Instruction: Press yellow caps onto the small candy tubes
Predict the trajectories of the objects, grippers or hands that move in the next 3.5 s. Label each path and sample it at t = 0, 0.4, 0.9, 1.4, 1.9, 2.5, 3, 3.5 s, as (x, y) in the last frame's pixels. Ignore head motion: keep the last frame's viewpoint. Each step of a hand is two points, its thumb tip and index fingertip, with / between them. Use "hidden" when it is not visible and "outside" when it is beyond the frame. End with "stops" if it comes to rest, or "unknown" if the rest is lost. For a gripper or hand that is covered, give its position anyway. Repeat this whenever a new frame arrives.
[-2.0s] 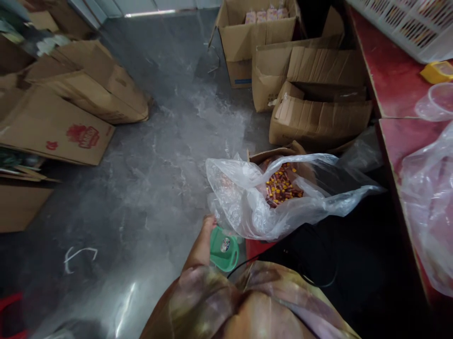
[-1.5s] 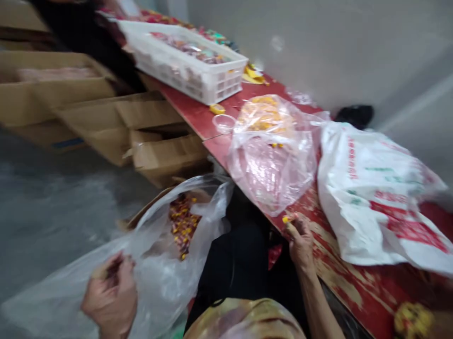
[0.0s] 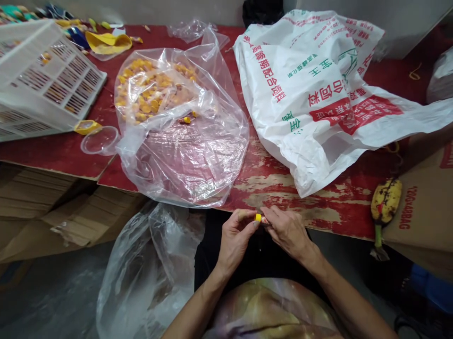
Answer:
small candy tube with yellow cap: (260, 218) (263, 217) (266, 220) (259, 233) (247, 251) (245, 259) (233, 232) (242, 276)
left hand: (259, 220)/(257, 214) (262, 221)/(265, 212) (266, 224)/(269, 216) (242, 193)/(249, 198) (250, 198)/(270, 217) (239, 202)/(261, 228) (227, 187)/(249, 201) (230, 219)/(253, 243)
right hand: (268, 222)/(261, 210) (270, 223)/(265, 217) (269, 223)/(266, 220) (262, 241)/(254, 231) (250, 245)/(254, 251) (251, 243)/(247, 252) (235, 235)/(237, 231) (245, 270)/(246, 268)

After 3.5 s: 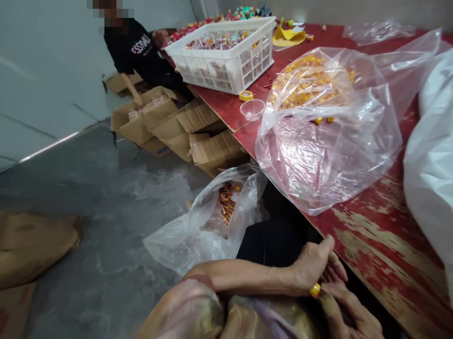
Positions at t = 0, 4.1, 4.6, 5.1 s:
left hand: (330, 234)/(343, 277) (358, 174)/(344, 168) (362, 176)/(344, 168) (363, 175)/(345, 164)

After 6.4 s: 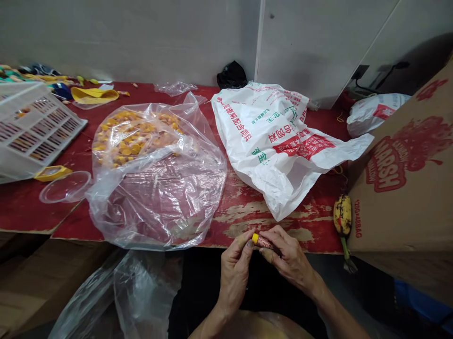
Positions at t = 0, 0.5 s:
left hand: (254, 241)/(256, 231) (255, 248)/(261, 239)

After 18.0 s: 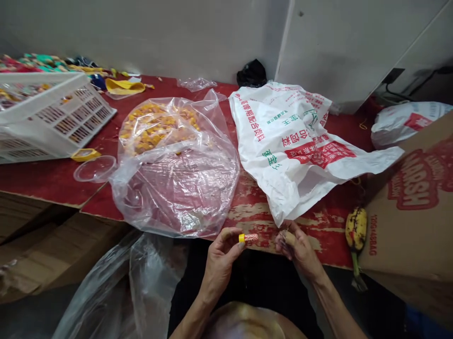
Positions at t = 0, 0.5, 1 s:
small candy tube with yellow cap: (247, 237) (265, 251) (263, 256)
clear purple plastic tube: (281, 244) (273, 253) (269, 258)
left hand: (243, 242)/(240, 231) (261, 254)/(261, 247) (256, 249)/(262, 248)
right hand: (280, 231)/(278, 225) (270, 244)/(273, 228) (271, 246)/(272, 228)

